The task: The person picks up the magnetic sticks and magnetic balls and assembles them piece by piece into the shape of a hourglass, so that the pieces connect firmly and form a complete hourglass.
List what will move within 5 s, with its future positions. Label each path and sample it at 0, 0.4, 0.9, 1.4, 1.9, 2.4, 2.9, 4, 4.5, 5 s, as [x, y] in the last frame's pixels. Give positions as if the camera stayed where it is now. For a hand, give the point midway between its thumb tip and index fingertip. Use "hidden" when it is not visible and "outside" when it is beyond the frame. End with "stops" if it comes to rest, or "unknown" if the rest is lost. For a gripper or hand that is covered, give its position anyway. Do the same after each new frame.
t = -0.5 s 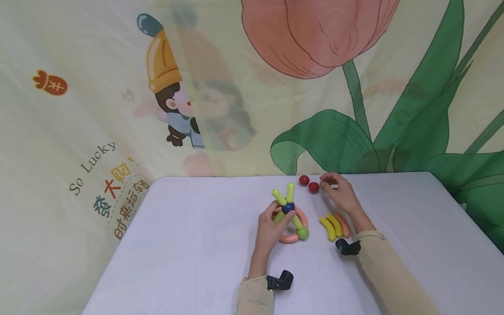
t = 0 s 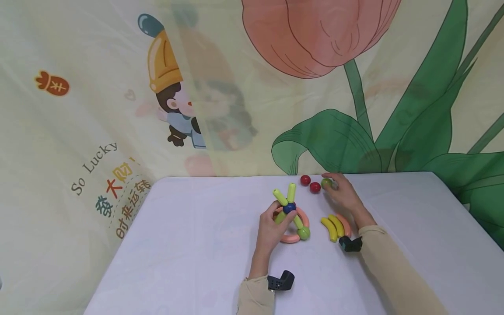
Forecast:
green magnetic ball: [326, 184] [331, 187] [332, 187] [328, 187] [321, 188] [313, 184] [304, 185] [278, 180] [272, 184] [271, 185]
right hand: [323, 180] [326, 188] [328, 186] [325, 187] [317, 188] [310, 184] [300, 184] [273, 181] [266, 185] [265, 187]

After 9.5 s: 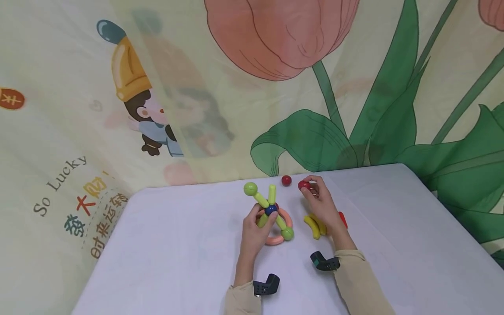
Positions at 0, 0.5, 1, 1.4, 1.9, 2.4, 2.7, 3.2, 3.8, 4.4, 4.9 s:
red magnetic ball: [304, 186] [295, 182] [285, 182] [282, 179] [278, 176] [273, 179] stops
right hand: [302, 184] [294, 182] [287, 182] [284, 178] [278, 176] [274, 180] [277, 178] [292, 189] [312, 203] [319, 216] [318, 217]

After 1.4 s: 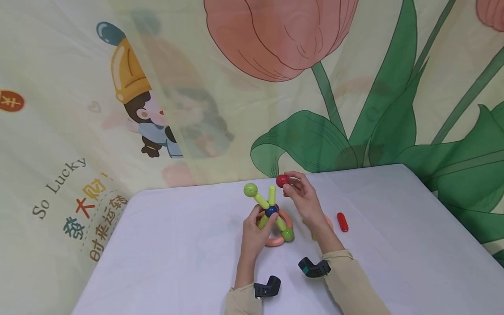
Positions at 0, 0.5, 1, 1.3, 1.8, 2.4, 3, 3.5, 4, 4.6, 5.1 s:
pink curved magnetic stick: [329, 222] [329, 222] [329, 222] [329, 222] [329, 222] [329, 222] [327, 224] [327, 224] [327, 223] [324, 212] [319, 197]
right hand: [284, 179] [279, 177] [274, 181] [278, 179] [292, 190] [312, 204] [320, 217] [318, 218] [318, 216] [316, 204] [309, 189]

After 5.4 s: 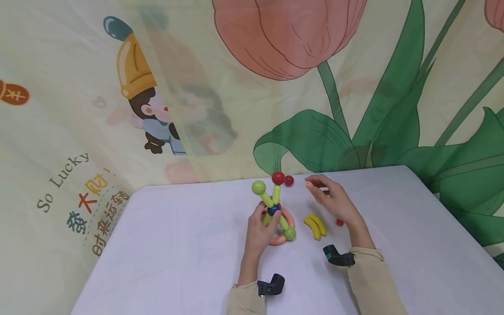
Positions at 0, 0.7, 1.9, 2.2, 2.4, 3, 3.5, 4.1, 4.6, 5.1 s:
pink curved magnetic stick: [316, 192] [305, 179] [288, 163] [287, 162] [285, 162] [276, 165] [271, 175] [269, 179] stops
right hand: [306, 184] [296, 170] [283, 155] [281, 154] [279, 154] [271, 162] [264, 173] [266, 176] [263, 172] [285, 170]

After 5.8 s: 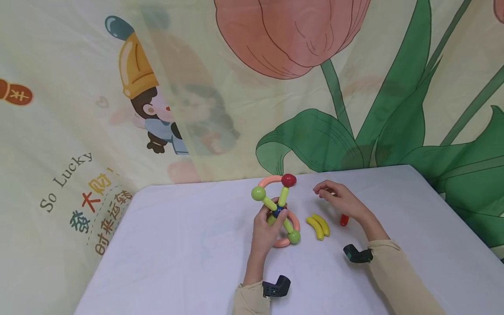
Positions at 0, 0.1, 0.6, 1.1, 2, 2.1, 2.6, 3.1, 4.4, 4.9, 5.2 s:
short red magnetic stick: [344, 220] [344, 220] [344, 220] [344, 219] [337, 233] [331, 229] [310, 214] [301, 210] [284, 208] stops
right hand: [316, 192] [319, 194] [328, 201] [333, 207] [329, 231] [324, 226] [305, 211] [297, 207] [282, 207] [283, 206] [289, 200]

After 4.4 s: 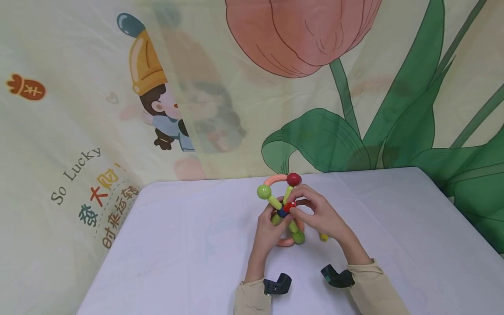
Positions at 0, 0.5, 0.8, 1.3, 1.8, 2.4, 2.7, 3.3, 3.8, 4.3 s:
right hand: [288, 207] [289, 206] [295, 199] [305, 185] [305, 183] [299, 177] [296, 177] [295, 183] [295, 189] [298, 188]

